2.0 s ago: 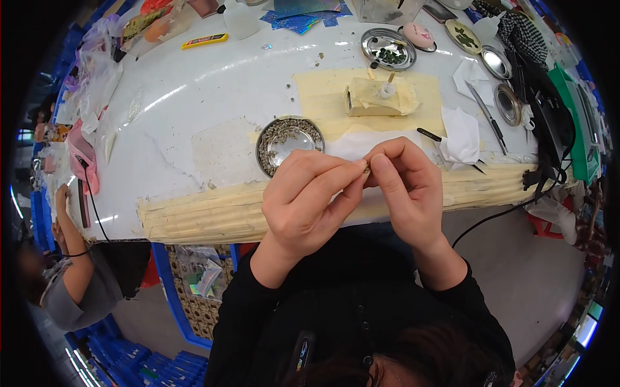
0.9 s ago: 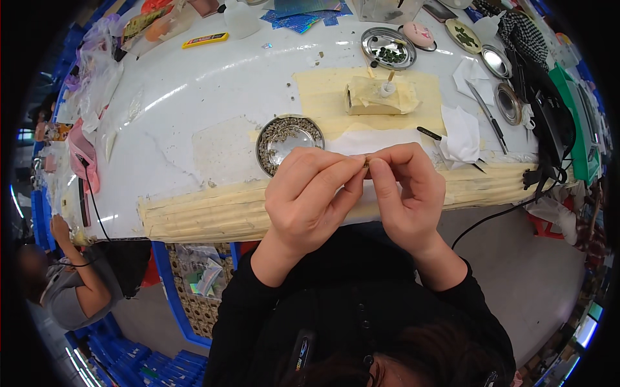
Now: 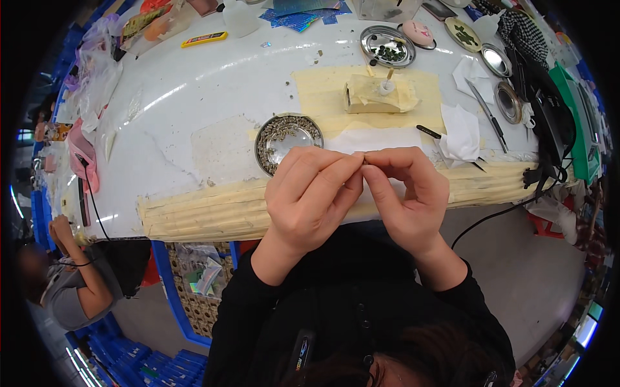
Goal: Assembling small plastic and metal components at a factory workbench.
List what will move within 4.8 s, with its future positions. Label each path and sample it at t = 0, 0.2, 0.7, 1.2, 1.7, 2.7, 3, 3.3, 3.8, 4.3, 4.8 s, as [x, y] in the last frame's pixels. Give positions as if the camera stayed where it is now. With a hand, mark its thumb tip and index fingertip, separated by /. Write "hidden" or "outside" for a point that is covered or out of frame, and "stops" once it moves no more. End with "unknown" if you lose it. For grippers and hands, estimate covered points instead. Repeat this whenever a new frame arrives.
right hand: [365, 170]/[370, 158] [370, 167]/[371, 161] [373, 165]/[371, 162] [373, 165]/[376, 162] [377, 165]/[368, 167] [369, 165]/[374, 160] [372, 166]/[371, 163] [374, 166]/[372, 162] [370, 172]/[374, 164] [371, 167]/[373, 162] [377, 168]/[370, 167]

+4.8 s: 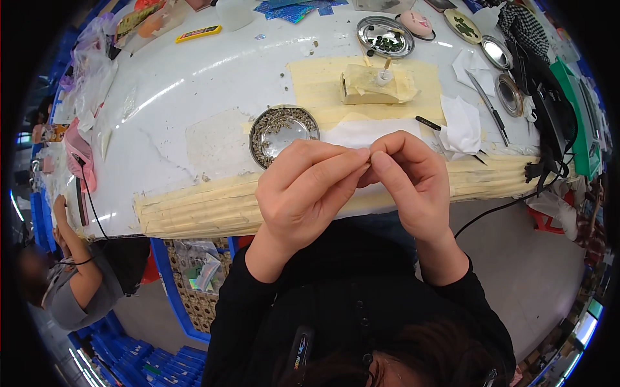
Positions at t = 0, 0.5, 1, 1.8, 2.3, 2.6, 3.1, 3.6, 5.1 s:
left hand: [357, 167]/[359, 150] [350, 164]/[355, 151] [351, 162]/[356, 146] [344, 159]/[348, 148] [308, 149]/[314, 133] [258, 160]/[255, 149] [275, 160]/[271, 155] [288, 147]/[281, 142] [330, 175]/[331, 161]
right hand: [374, 160]/[368, 160] [372, 159]/[368, 161] [368, 160]/[374, 154] [390, 154]/[392, 148] [344, 382]/[327, 350] [360, 378]/[352, 361] outside/[347, 362] [342, 186]/[342, 175] [354, 168]/[344, 161]

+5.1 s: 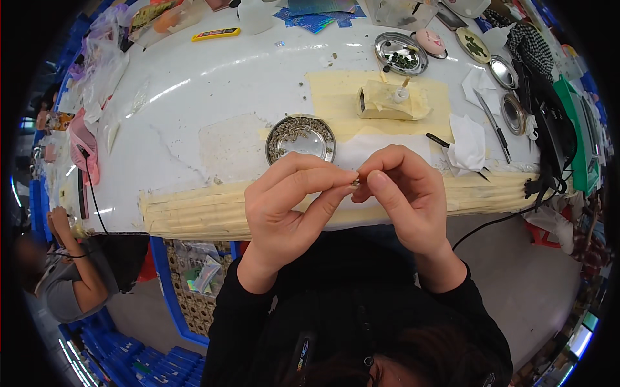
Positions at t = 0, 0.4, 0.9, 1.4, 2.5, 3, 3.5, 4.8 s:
small metal component: [356, 182] [362, 186] [363, 184] [364, 181] [368, 180] [368, 179] [368, 181] [364, 165]
needle applicator with tan handle: [405, 84] [405, 84] [405, 84] [405, 84] [405, 84] [405, 84] [405, 84] [430, 99]
left hand: [346, 186]/[350, 173] [348, 190]/[354, 176] [349, 191]/[351, 176] [349, 188]/[351, 174] [353, 189]/[359, 177] [356, 192]/[360, 176] [355, 192]/[357, 179] [351, 169]/[355, 157]
right hand: [370, 181]/[360, 173] [368, 184]/[355, 182] [371, 182]/[363, 182] [373, 182]/[368, 181] [374, 180]/[383, 176] [376, 181]/[382, 176] [372, 182]/[380, 176] [435, 100]/[442, 97]

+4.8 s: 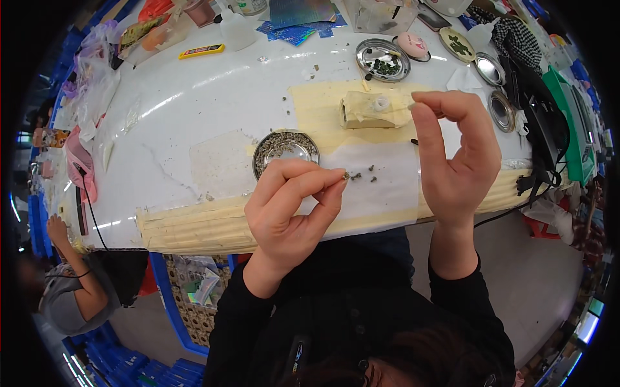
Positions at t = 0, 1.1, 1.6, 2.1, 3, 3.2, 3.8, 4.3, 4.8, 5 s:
small metal component: [347, 176] hidden [351, 179] [348, 182] [340, 187] [338, 181] [345, 178] [348, 182] [351, 186] [352, 185]
needle applicator with tan handle: [407, 107] hidden [385, 161] [385, 161] [393, 100] stops

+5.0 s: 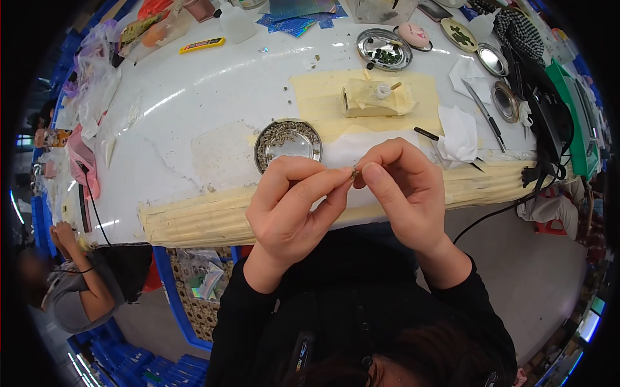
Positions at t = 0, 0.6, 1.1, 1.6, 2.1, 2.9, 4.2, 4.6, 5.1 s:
small metal component: [355, 173] [356, 173] [355, 173] [355, 181] [353, 179] [356, 186] [353, 180] stops

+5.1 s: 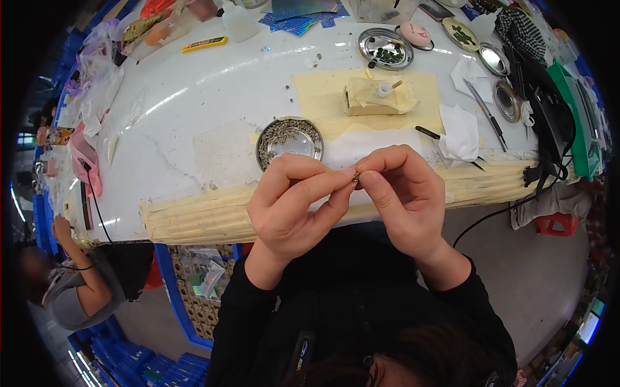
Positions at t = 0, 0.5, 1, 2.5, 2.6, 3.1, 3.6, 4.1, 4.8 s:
small metal component: [356, 177] [355, 177] [357, 178] [352, 165] [352, 165] [352, 165] [351, 165] [352, 164] [351, 158]
needle applicator with tan handle: [396, 85] [396, 85] [396, 85] [396, 150] [395, 151] [394, 151] [393, 151] [401, 79] [396, 81]
left hand: [345, 180]/[347, 168] [344, 179]/[348, 168] [344, 181]/[347, 171] [342, 172]/[342, 160] [342, 172]/[342, 160] [342, 172]/[342, 160] [342, 172]/[342, 160] [339, 170]/[341, 158] [338, 166]/[342, 155]
right hand: [363, 179]/[361, 169] [359, 178]/[362, 168] [369, 173]/[357, 172] [410, 151]/[401, 141] [409, 152]/[400, 140] [400, 154]/[397, 140] [398, 155]/[396, 140] [411, 76]/[417, 75] [361, 160]/[368, 153]

